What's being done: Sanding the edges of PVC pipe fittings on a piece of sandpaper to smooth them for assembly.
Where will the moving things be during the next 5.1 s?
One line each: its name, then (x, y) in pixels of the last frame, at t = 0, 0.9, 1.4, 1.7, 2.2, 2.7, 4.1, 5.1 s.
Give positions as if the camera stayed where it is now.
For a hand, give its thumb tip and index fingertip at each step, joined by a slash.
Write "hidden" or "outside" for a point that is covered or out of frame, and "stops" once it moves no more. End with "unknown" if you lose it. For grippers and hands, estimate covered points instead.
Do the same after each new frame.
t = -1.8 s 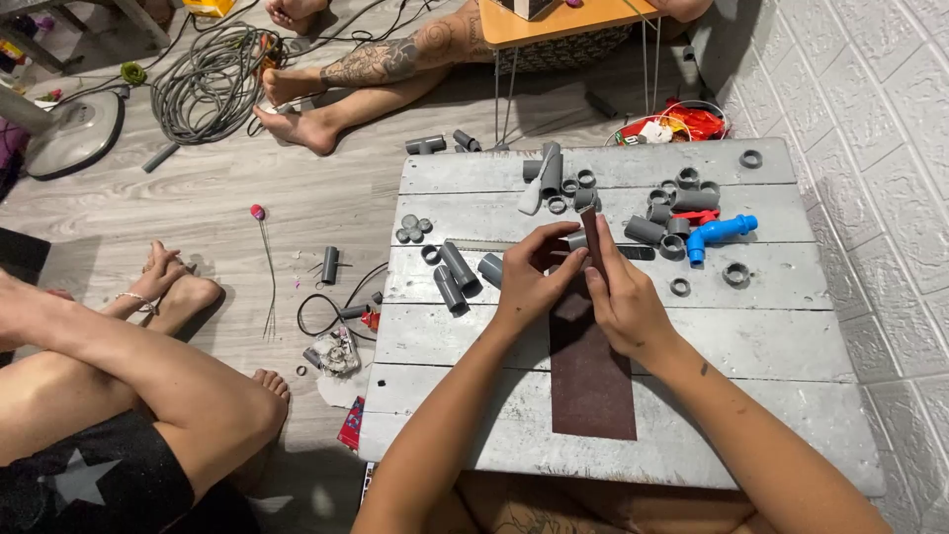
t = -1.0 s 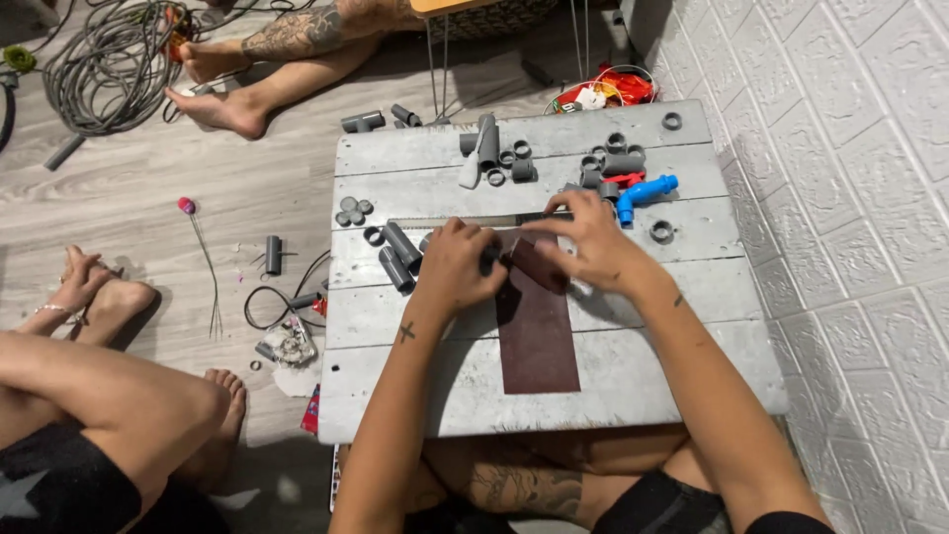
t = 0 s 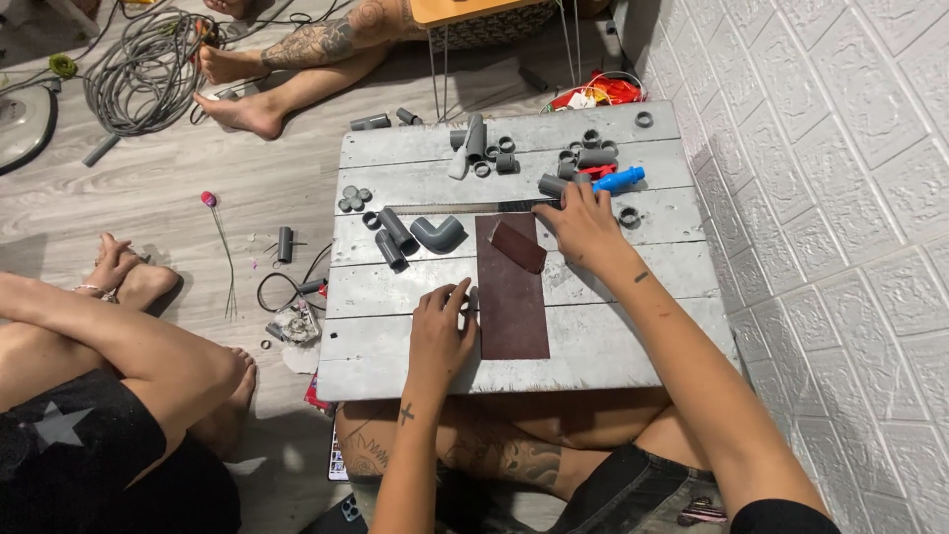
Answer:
small folded piece of brown sandpaper: (517, 246) (508, 168) (507, 168) (508, 164) (514, 162) (507, 165) (505, 178) (506, 176)
short gray PVC pipe ring: (466, 301) (498, 176) (499, 167) (503, 174) (496, 172) (504, 174) (496, 172) (496, 172)
left hand: (470, 318)/(470, 280) (506, 185)/(505, 165) (507, 177)/(497, 158) (512, 183)/(504, 166) (506, 182)/(493, 165) (513, 182)/(502, 179) (501, 180)/(493, 162) (496, 176)/(491, 157)
right hand: (555, 223)/(541, 212) (516, 189)/(505, 160) (511, 201)/(503, 149) (519, 201)/(509, 148) (521, 192)/(516, 145) (515, 205)/(510, 158) (506, 208)/(506, 158) (507, 192)/(505, 153)

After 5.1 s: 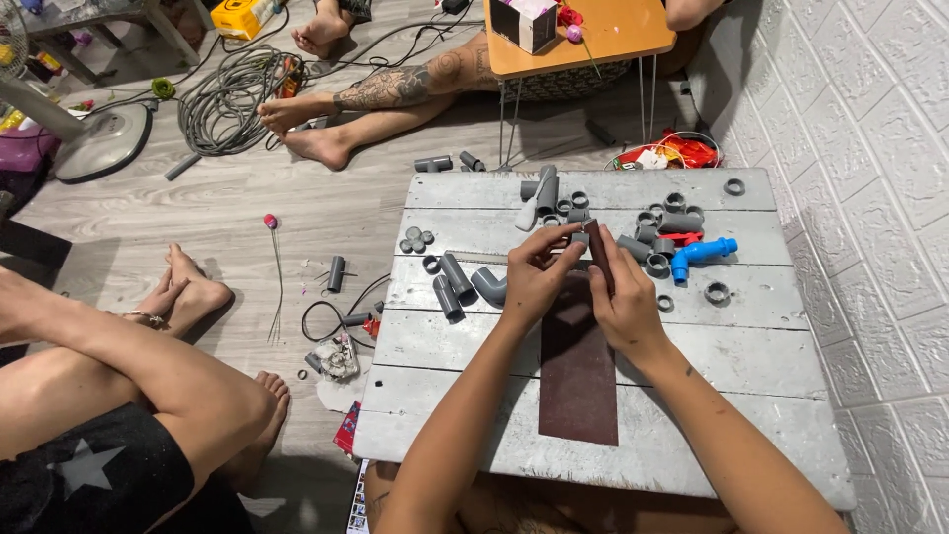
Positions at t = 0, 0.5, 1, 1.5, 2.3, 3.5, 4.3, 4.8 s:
left hand: (580, 245)/(576, 224) (584, 247)/(575, 220) (594, 263)/(586, 233) (590, 263)/(589, 234) (597, 269)/(594, 224) (593, 259)/(582, 233) (587, 246)/(571, 232) (584, 243)/(567, 233)
right hand: (592, 266)/(595, 223) (609, 269)/(605, 238) (602, 260)/(596, 247) (594, 269)/(593, 251) (608, 254)/(610, 270) (592, 278)/(600, 253) (598, 270)/(593, 237) (590, 266)/(591, 246)

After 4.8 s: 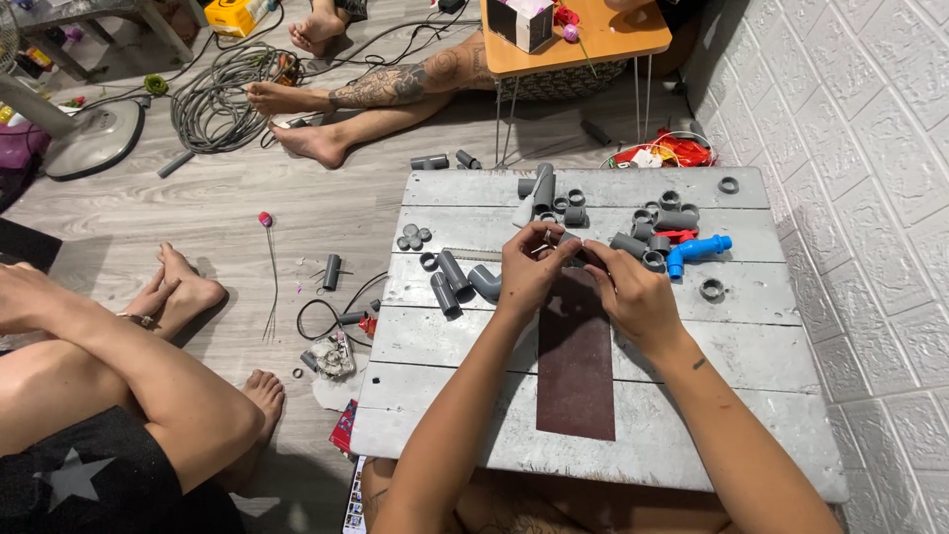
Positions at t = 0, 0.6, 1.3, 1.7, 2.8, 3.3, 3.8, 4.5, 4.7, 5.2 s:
left hand: (580, 241)/(563, 231) (589, 249)/(574, 231) (580, 245)/(568, 227) (578, 245)/(564, 232) (588, 253)/(564, 236) (587, 252)/(566, 240) (583, 250)/(562, 228) (580, 246)/(549, 226) (577, 244)/(547, 219) (562, 239)/(553, 216)
right hand: (586, 264)/(587, 243) (618, 243)/(588, 270) (594, 260)/(590, 288) (585, 267)/(590, 246) (593, 257)/(590, 260) (610, 249)/(594, 254) (590, 258)/(594, 240) (617, 242)/(604, 288) (579, 275)/(586, 241) (617, 246)/(594, 253)

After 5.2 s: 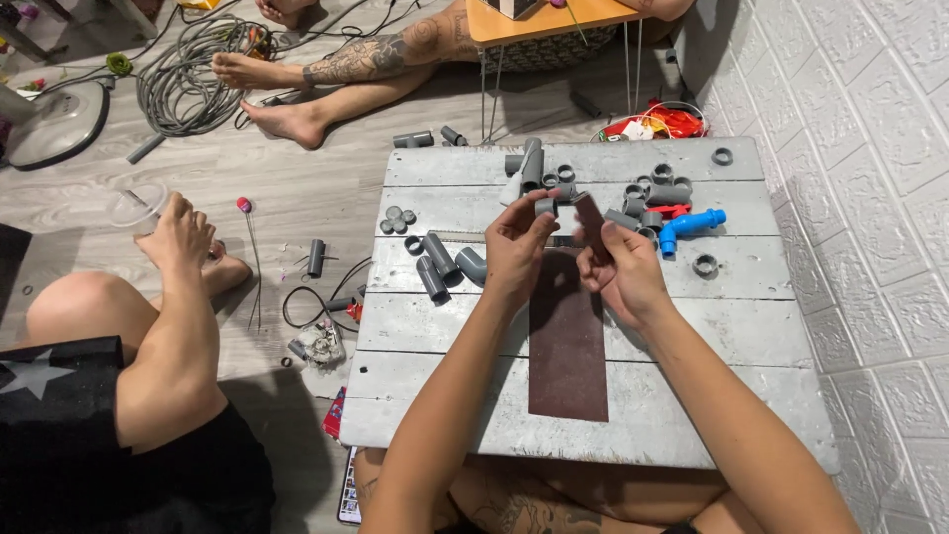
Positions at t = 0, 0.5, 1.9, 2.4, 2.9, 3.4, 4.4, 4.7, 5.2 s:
small folded piece of brown sandpaper: (589, 218) (590, 213) (603, 214) (607, 234) stops
short gray PVC pipe ring: (546, 208) (572, 220) (584, 227) (622, 374) (610, 429) (593, 368) (587, 420) (582, 404) (568, 295)
left hand: (553, 215)/(543, 191) (579, 232)/(565, 207) (592, 237)/(581, 215) (597, 447)/(575, 394) (583, 493)/(575, 442) stops
right hand: (609, 220)/(586, 228) (603, 226)/(587, 199) (590, 237)/(583, 216) (607, 392)/(600, 376) (598, 439)/(592, 423) (586, 378)/(580, 358) (580, 428)/(577, 407) (574, 408)/(571, 390) (562, 299)/(561, 286)

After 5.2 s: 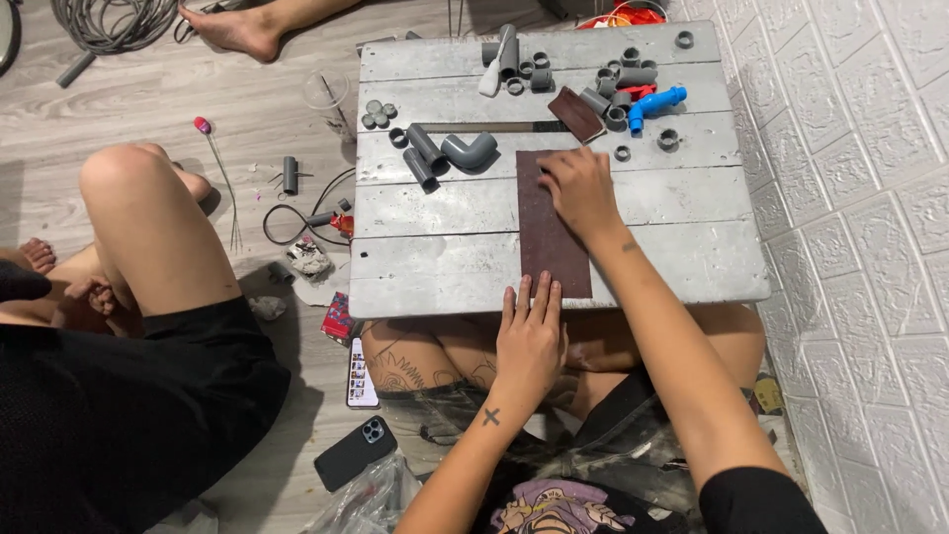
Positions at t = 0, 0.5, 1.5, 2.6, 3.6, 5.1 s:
short gray PVC pipe ring: (546, 172) (546, 245) (543, 192) (712, 206) (559, 204) (554, 211)
left hand: (559, 325)/(557, 282) (557, 324)/(554, 283) (557, 329)/(555, 282) (684, 209)/(705, 182) (546, 212)/(571, 165) (651, 362)/(694, 315)
right hand: (540, 176)/(539, 165) (543, 255)/(534, 233) (546, 198)/(539, 185) (605, 254)/(586, 228) (731, 244)/(740, 247) (712, 298)/(661, 237)

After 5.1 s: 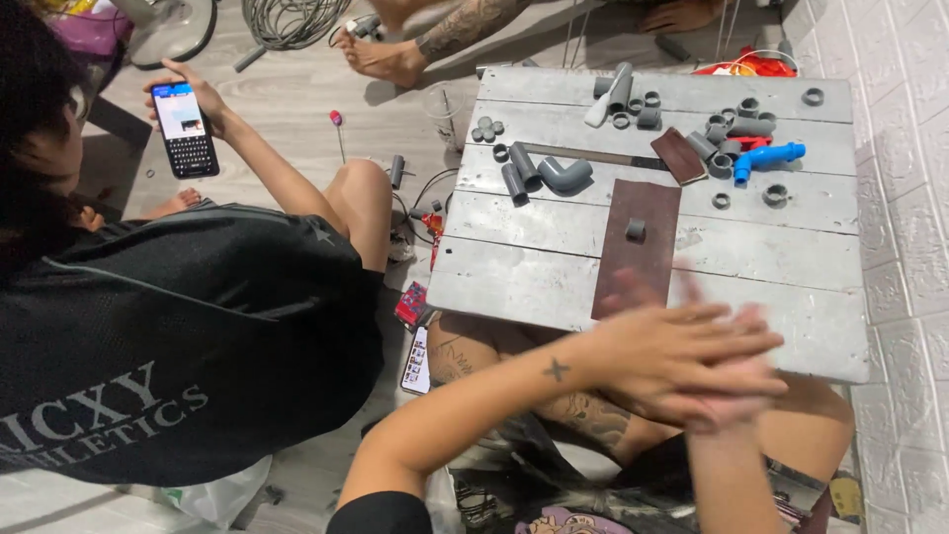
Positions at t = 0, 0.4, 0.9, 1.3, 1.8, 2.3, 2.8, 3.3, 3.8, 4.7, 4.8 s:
short gray PVC pipe ring: (635, 230) (635, 230) (625, 273) (621, 280) (649, 275) (638, 226) (640, 260) (645, 279) (653, 238) (648, 176) (642, 172)
left hand: (711, 426)/(772, 386) (699, 371)/(744, 325) (656, 349)/(646, 300) (645, 355)/(635, 305) (637, 355)/(638, 303) (632, 353)/(639, 303) (633, 352)/(640, 302) (632, 352)/(639, 302) (631, 352)/(639, 302) (641, 354)/(635, 298) (651, 352)/(632, 296)
right hand: (797, 373)/(747, 296) (741, 374)/(718, 292) (634, 262)/(622, 235) (630, 280)/(614, 274) (643, 283)/(650, 280) (633, 235)/(636, 233) (632, 269)/(634, 248) (636, 287)/(635, 269) (647, 247)/(646, 229) (643, 189)/(642, 169) (634, 191)/(634, 169)

